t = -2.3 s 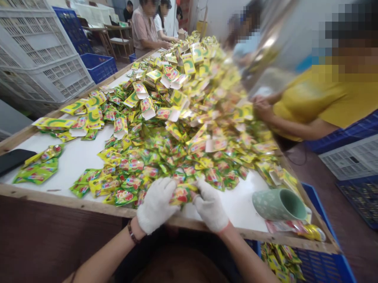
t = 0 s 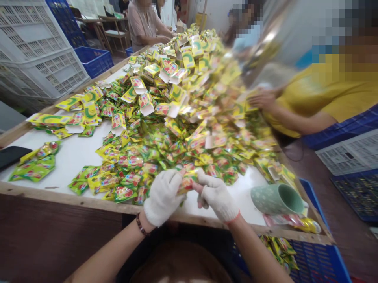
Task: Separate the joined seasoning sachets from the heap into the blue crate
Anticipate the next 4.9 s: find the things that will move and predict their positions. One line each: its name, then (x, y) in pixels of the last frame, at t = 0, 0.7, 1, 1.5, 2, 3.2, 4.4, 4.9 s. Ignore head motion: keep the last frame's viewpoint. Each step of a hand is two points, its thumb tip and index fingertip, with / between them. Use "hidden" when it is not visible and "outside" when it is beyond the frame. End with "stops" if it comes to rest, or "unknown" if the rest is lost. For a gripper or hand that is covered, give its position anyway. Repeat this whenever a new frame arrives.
small yellow seasoning carton: (185, 182) (187, 189) (188, 187) (198, 196) (197, 199) (231, 203) hidden hidden
left hand: (182, 188)/(183, 170) (194, 197)/(190, 184) (194, 186)/(191, 181) (193, 194)/(193, 180) (194, 189)/(195, 182) (194, 178)/(197, 179) (199, 183)/(193, 179) (193, 175)/(188, 182)
right hand: (192, 185)/(193, 187) (191, 195)/(193, 194) (208, 178)/(210, 172) (206, 191)/(209, 184) (206, 187)/(203, 184) (229, 180)/(227, 184) (198, 183)/(205, 183) (209, 181)/(209, 184)

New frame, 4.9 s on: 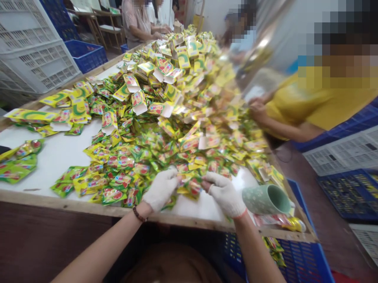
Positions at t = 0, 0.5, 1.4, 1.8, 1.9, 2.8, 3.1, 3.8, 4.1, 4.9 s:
small yellow seasoning carton: hidden hidden (173, 186) (179, 191) (179, 190) (181, 188) (188, 192) (183, 199) (182, 202) (211, 202)
left hand: (185, 176)/(180, 184) (192, 179)/(188, 179) (172, 190)/(177, 173) (175, 192)/(182, 179) (176, 193)/(182, 179) (179, 194)/(186, 174) (186, 189)/(190, 182) (183, 187)/(183, 178) (182, 185)/(179, 191) (185, 188)/(184, 190)
right hand: (201, 183)/(201, 186) (192, 183)/(191, 175) (191, 177)/(192, 173) (191, 186)/(189, 185) (191, 184)/(190, 184) (189, 191)/(183, 190) (195, 192)/(194, 198) (193, 188)/(191, 180) (190, 188)/(189, 191) (218, 182)/(217, 188)

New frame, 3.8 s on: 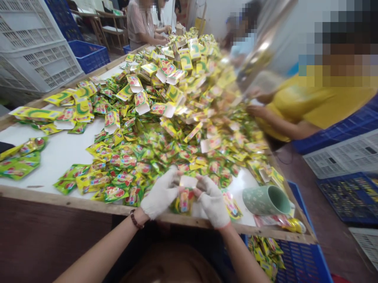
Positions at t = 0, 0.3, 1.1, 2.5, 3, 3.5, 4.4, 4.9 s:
small yellow seasoning carton: (185, 197) (184, 200) (213, 201) (208, 207) stops
small yellow seasoning carton: hidden hidden hidden (194, 131) (194, 131) (177, 178) (181, 184) (184, 181)
bunch of green-yellow sachets: hidden hidden (193, 190) (184, 180) (206, 181) (198, 177) (194, 181) hidden
left hand: (185, 187)/(184, 177) (183, 184)/(181, 190) (186, 187)/(186, 190) (184, 178)/(184, 176) (190, 146)/(188, 134) (173, 177)/(176, 167) (177, 190)/(181, 173) (184, 188)/(184, 172)
right hand: (195, 188)/(192, 180) (192, 187)/(191, 190) (219, 182)/(218, 188) (188, 178)/(196, 181) (203, 178)/(201, 171) (199, 174)/(199, 172) (198, 181)/(194, 183) (191, 186)/(185, 185)

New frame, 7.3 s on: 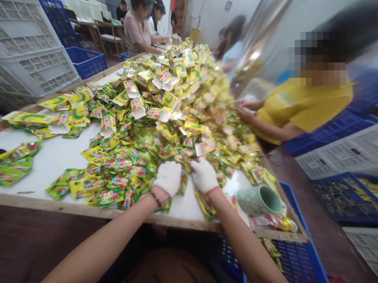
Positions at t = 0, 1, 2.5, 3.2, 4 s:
small yellow seasoning carton: hidden hidden (165, 182) (180, 188) (181, 199)
bunch of green-yellow sachets: (185, 173) (187, 181) (179, 183) hidden hidden
left hand: (180, 172)/(181, 173) (187, 180)/(188, 178) (164, 181)/(163, 174) (177, 182)/(179, 182) (178, 194)/(180, 182)
right hand: (194, 171)/(190, 167) (188, 179)/(190, 170) (178, 178)/(178, 175) (183, 190)/(175, 186) (190, 192)/(189, 186)

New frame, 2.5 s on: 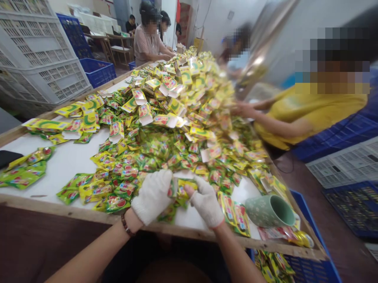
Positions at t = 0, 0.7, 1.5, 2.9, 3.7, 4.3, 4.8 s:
small yellow seasoning carton: (171, 188) (187, 196) (188, 206) (186, 210) (196, 214) stops
bunch of green-yellow sachets: hidden hidden hidden hidden hidden (205, 174) (193, 186)
left hand: (170, 187)/(169, 180) (184, 189)/(185, 188) (184, 201)/(186, 189) (184, 198)/(189, 198) (187, 191)/(190, 192) (179, 179)/(180, 178) (192, 188)/(189, 182)
right hand: (185, 185)/(184, 181) (190, 197)/(182, 193) (196, 199)/(196, 193) (192, 201)/(186, 198) (201, 170)/(200, 168) (202, 177)/(201, 175) (194, 191)/(193, 185)

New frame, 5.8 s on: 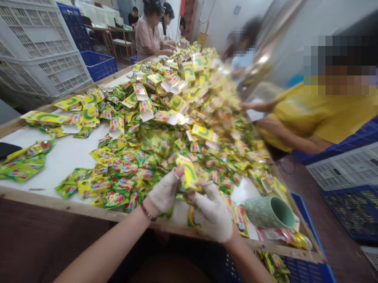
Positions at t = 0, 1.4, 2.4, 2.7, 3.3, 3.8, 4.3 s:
small yellow seasoning carton: (188, 173) (182, 195) (180, 203) (182, 207) (181, 210) (180, 210) (187, 208)
right hand: (196, 199)/(186, 197) (195, 193)/(192, 188) (190, 196)/(189, 187) (191, 198)/(188, 195) (190, 196)/(188, 201) (193, 206)/(184, 202) (204, 182)/(199, 179)

